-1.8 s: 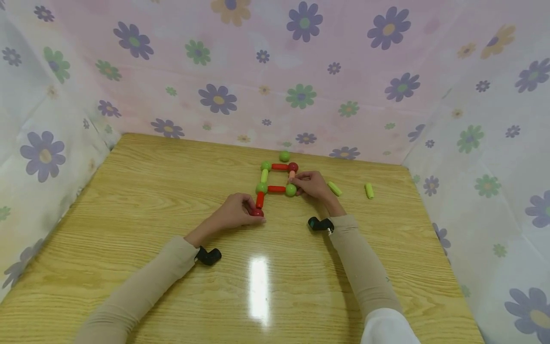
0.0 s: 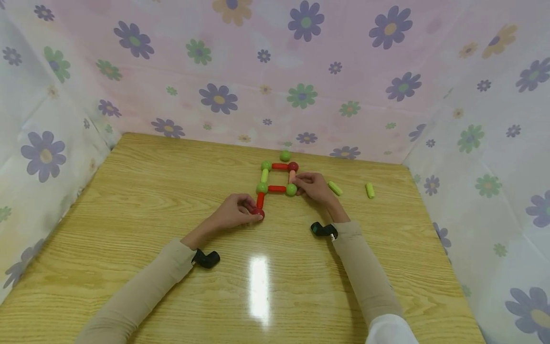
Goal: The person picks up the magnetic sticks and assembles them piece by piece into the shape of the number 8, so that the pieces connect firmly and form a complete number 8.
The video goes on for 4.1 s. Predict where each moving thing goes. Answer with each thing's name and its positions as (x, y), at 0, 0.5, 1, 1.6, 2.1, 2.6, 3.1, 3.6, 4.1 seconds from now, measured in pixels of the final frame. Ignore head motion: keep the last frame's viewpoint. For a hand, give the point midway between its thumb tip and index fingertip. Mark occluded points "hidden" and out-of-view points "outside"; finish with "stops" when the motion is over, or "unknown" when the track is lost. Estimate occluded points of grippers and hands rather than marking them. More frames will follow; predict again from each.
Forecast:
yellow-green magnetic stick: (336, 188) (335, 187) (334, 186) (320, 196) (300, 202) (282, 205) (281, 207) (278, 210) (277, 211)
right hand: (299, 179) (329, 171) (342, 187) (327, 196) (306, 202) (291, 205) (289, 208) stops

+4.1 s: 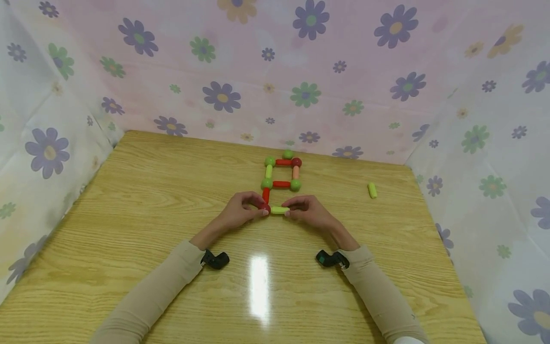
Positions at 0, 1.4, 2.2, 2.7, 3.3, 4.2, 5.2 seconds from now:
green magnetic ball: (288, 154) (288, 154) (289, 154) (297, 144) (301, 149) (303, 204) (297, 212)
right hand: (289, 211) (306, 162) (292, 152) (300, 138) (306, 148) (310, 201) (303, 211)

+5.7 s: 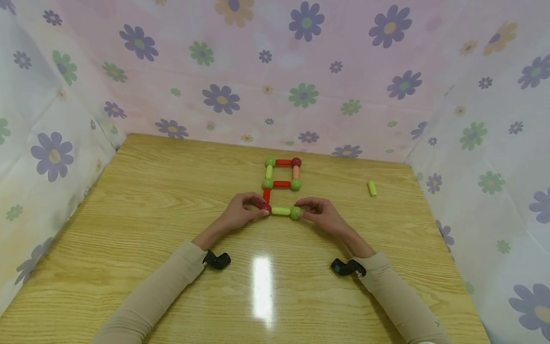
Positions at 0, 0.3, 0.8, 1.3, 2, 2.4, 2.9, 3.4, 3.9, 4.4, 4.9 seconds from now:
yellow-green magnetic stick: (372, 188) (372, 188) (372, 188) (372, 188) (371, 188) (367, 191) (365, 194) (349, 197) (324, 202) (314, 202) (307, 201)
right hand: (303, 210) (304, 208) (331, 186) (384, 172) (378, 187) (374, 191) (373, 193) (358, 196) (332, 200) (322, 200) (314, 198)

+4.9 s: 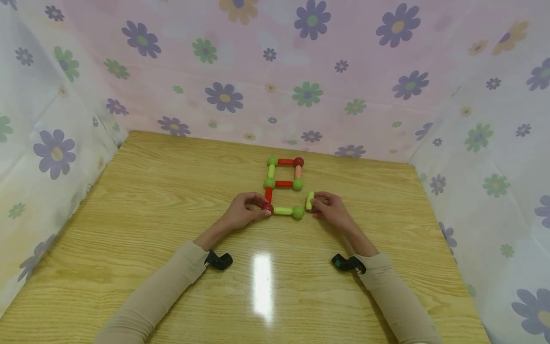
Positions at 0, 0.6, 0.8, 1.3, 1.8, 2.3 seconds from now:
yellow-green magnetic stick: (309, 201) (306, 198) (302, 196) stops
right hand: (317, 198) (313, 194) (310, 194) (308, 193) stops

